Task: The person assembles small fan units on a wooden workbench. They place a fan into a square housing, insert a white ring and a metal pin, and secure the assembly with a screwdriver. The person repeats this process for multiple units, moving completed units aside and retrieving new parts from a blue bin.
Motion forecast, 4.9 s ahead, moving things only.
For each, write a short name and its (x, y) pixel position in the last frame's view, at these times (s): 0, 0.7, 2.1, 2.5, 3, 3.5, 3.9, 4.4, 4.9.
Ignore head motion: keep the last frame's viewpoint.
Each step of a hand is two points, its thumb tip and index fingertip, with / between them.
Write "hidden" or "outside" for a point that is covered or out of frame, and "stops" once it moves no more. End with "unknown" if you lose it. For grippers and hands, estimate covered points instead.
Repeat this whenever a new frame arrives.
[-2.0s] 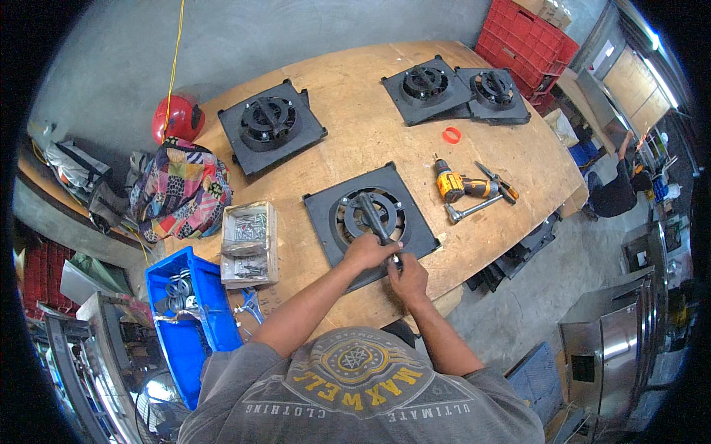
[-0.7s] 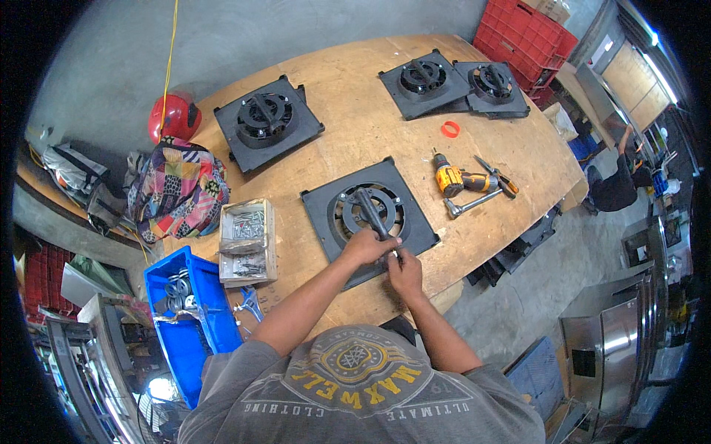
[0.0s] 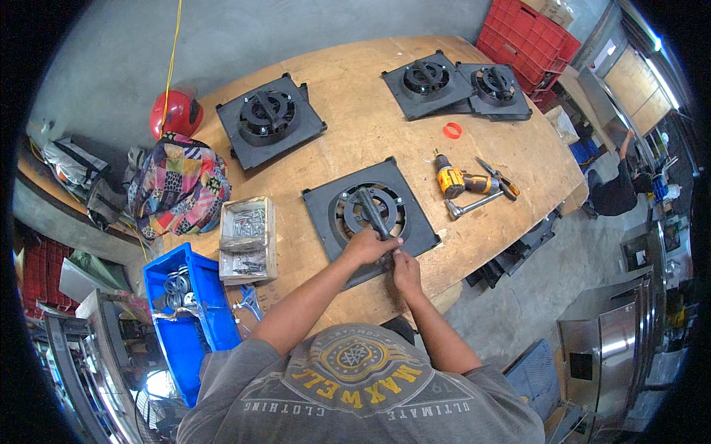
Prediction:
black square fan housing unit: (371, 219) (371, 218) (370, 218) (370, 218) (371, 218) (370, 220) (380, 236) (526, 296) (515, 328)
left hand: (402, 241)/(383, 254) (401, 242)/(382, 253) (401, 242)/(385, 249) (400, 242)/(386, 248) (397, 240)/(379, 240) outside outside (444, 421)/(459, 392) (553, 215)/(555, 199)
right hand: (393, 253)/(394, 259) (396, 252)/(392, 258) (396, 251)/(393, 259) (397, 249)/(389, 257) (398, 251)/(388, 259) (371, 221)/(381, 203) (399, 246)/(407, 225) (536, 317)/(552, 300) (520, 336)/(523, 330)

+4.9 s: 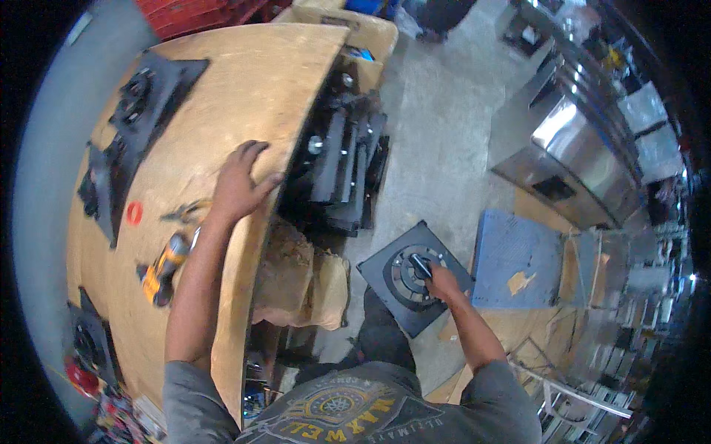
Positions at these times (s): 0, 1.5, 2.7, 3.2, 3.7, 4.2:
black square fan housing unit: (414, 276) (388, 220) hidden hidden hidden hidden
black square fan housing unit: (103, 191) (103, 191) (96, 229) (162, 367) (185, 389) (174, 386)
left hand: (276, 176)/(263, 146) (298, 168)/(283, 146) (89, 235)/(94, 235) (157, 371)/(148, 365) (188, 390)/(175, 394) (194, 441)/(193, 439)
right hand: (427, 281)/(429, 267) (376, 226)/(380, 220) (237, 262)/(237, 240) (228, 250)/(225, 231) (228, 239)/(222, 222) (259, 319)/(255, 304)

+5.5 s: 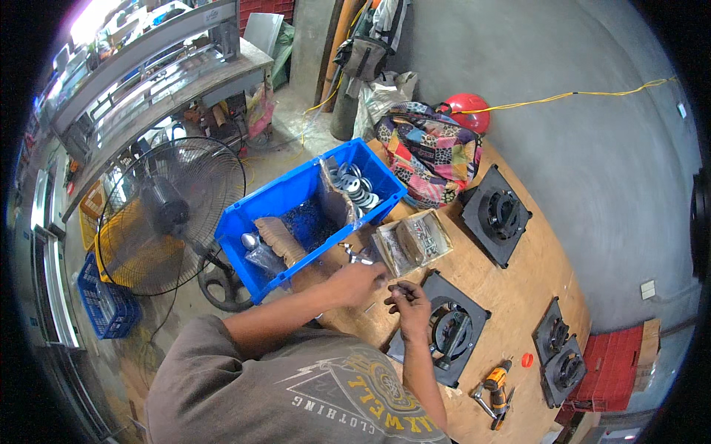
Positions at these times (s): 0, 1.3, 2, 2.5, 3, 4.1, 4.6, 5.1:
short metal pin: (397, 289) (409, 357) (413, 376) (424, 363) (429, 361) (443, 355) stops
white ring washer: hidden hidden (432, 332) (435, 356) (438, 356) (446, 353) stops
left hand: (380, 281)/(374, 276) (341, 172)/(338, 168) (420, 328)/(436, 321) (428, 359)/(442, 356) (431, 361)/(445, 353) (433, 353)/(453, 357) stops
right hand: (392, 293)/(396, 285) (402, 353)/(405, 352) (409, 371)/(411, 372) (423, 359)/(424, 360) (429, 359)/(432, 360) (444, 356)/(437, 357) stops

